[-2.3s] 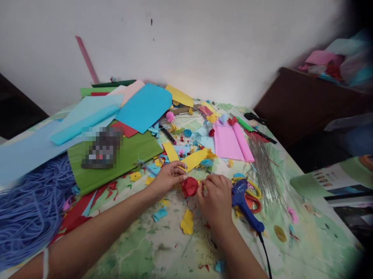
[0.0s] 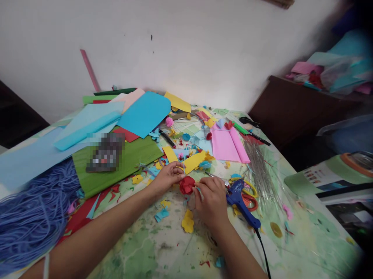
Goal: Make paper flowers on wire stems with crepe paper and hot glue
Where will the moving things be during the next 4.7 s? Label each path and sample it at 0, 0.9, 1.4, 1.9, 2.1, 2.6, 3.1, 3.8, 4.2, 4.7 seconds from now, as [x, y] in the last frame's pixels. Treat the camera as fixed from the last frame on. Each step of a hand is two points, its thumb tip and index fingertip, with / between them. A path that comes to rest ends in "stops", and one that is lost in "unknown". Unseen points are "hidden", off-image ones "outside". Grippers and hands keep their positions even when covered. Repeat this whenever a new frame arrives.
blue-wrapped wire stem with paper flowers: [187, 185] [188, 188] [188, 189] [189, 190] [188, 191] [185, 194] [181, 185] [185, 168] [187, 166] [187, 164]
left hand: [187, 176]/[184, 168] [188, 178]/[185, 169] [190, 180]/[186, 171] [190, 181]/[187, 172] [189, 181]/[187, 171] [188, 185]/[187, 174] [186, 177]/[187, 170] [192, 180]/[189, 154] [191, 176]/[187, 155] [190, 173]/[187, 155]
right hand: [196, 187]/[193, 186] [199, 185]/[197, 188] [196, 186]/[195, 186] [199, 186]/[196, 188] [199, 175]/[197, 179] [194, 140]/[189, 144] [206, 128]/[206, 136] [223, 127]/[218, 135] [227, 128]/[222, 135] [230, 127]/[222, 134]

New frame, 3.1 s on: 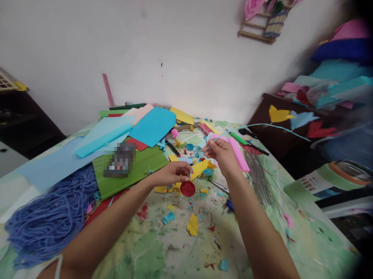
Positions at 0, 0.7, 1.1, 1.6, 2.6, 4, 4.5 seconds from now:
blue-wrapped wire stem with paper flowers: [188, 188] [190, 174] [192, 172] [192, 171] [189, 178] [193, 182] [194, 183]
blue hot glue gun: [230, 205] hidden hidden hidden hidden [245, 200] [246, 211]
left hand: [192, 181]/[192, 176] [197, 185]/[193, 162] [196, 182]/[192, 163] [195, 179]/[191, 163] [191, 154]/[191, 156] [187, 157]/[186, 159] [190, 158]/[190, 160]
right hand: [208, 139]/[208, 146] [222, 138]/[219, 145] [226, 139]/[221, 145] [227, 139]/[222, 145] [203, 143]/[203, 139] [244, 209]/[247, 203] [242, 223]/[236, 213]

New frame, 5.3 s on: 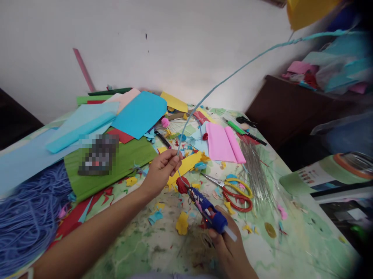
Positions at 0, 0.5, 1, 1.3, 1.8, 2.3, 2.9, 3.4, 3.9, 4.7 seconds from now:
blue-wrapped wire stem with paper flowers: [183, 184] [183, 184] [183, 184] [183, 184] [174, 182] [225, 192] [171, 167] [171, 166] [171, 166] [171, 162]
blue hot glue gun: [208, 209] [209, 208] [211, 207] [218, 203] [233, 186] [233, 184] [234, 180] stops
left hand: [180, 156]/[183, 160] [179, 156]/[182, 159] [178, 155]/[181, 158] [179, 154]/[180, 157] [175, 152]/[178, 159] [187, 179]/[197, 177] [81, 167]/[93, 161] [91, 168]/[99, 164] [159, 161]/[165, 164] [171, 163]/[167, 152]
right hand: [211, 226]/[206, 229] [212, 226]/[206, 218] [212, 223]/[209, 222] [217, 217]/[214, 212] [228, 193]/[237, 190] [210, 187]/[212, 165] [221, 184]/[212, 179] [217, 183]/[210, 179] [217, 183]/[207, 182] [216, 188]/[207, 186]

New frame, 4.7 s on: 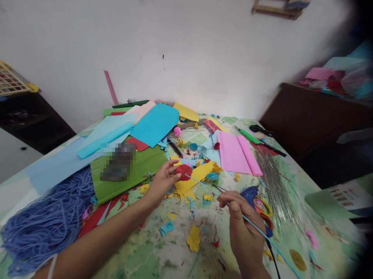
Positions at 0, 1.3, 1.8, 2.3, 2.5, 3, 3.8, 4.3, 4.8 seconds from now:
blue-wrapped wire stem with paper flowers: [184, 172] [194, 187] [195, 184] [193, 189] [193, 197] [194, 204] [195, 200] stops
left hand: [184, 172]/[179, 162] [195, 187]/[192, 177] [194, 192]/[200, 186] [196, 193]/[196, 185] [196, 193]/[196, 183] [197, 197]/[194, 199] [196, 189]/[193, 191] stops
right hand: [231, 203]/[222, 200] [216, 174]/[214, 182] [220, 169]/[216, 175] [215, 171]/[213, 177] [204, 169]/[203, 179] [193, 173]/[197, 185] [202, 198]/[199, 200] [196, 204]/[203, 186] [193, 205]/[196, 189]

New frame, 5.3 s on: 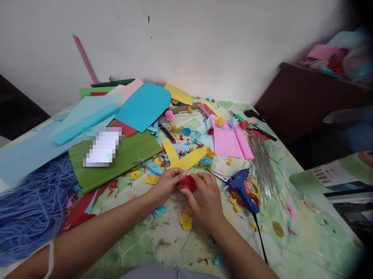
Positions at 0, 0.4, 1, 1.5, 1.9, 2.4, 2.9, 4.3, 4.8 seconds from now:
blue-wrapped wire stem with paper flowers: [188, 184] [187, 185] [188, 188] [188, 185] [186, 183] [186, 183] [184, 182] [185, 206] [156, 195]
left hand: [188, 174]/[185, 177] [189, 174]/[186, 179] [190, 177]/[187, 181] [189, 175]/[185, 179] [187, 173]/[184, 177] [186, 173]/[184, 177] [185, 173]/[183, 175] [193, 190]/[183, 194] [162, 157]/[172, 164]
right hand: [184, 189]/[188, 176] [182, 194]/[188, 173] [187, 189]/[187, 181] [184, 194]/[191, 177] [186, 193]/[191, 177] [184, 194]/[191, 177] [188, 189]/[191, 177] [214, 134]/[210, 136] [252, 108]/[247, 117]

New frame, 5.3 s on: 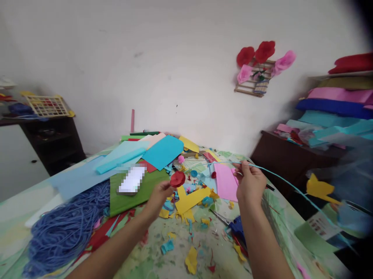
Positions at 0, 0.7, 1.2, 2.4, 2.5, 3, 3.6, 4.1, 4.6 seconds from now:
blue-wrapped wire stem with paper flowers: [178, 179] [164, 165] [163, 178] [179, 178] [179, 178] [183, 181] [202, 195] [193, 203] [192, 201]
left hand: [180, 185]/[177, 183] [183, 167]/[185, 171] [183, 171]/[184, 174] [194, 174]/[196, 177] [194, 174]/[195, 177] [204, 182]/[205, 184] [203, 213]/[204, 211] [198, 210]/[200, 196] [191, 203]/[194, 201]
right hand: [243, 160]/[241, 164] [227, 173]/[224, 176] [227, 181]/[224, 182] [240, 191]/[235, 192] [239, 191]/[235, 192] [229, 195]/[226, 194] [232, 191]/[229, 194] [220, 196]/[219, 201] [220, 197]/[219, 202]

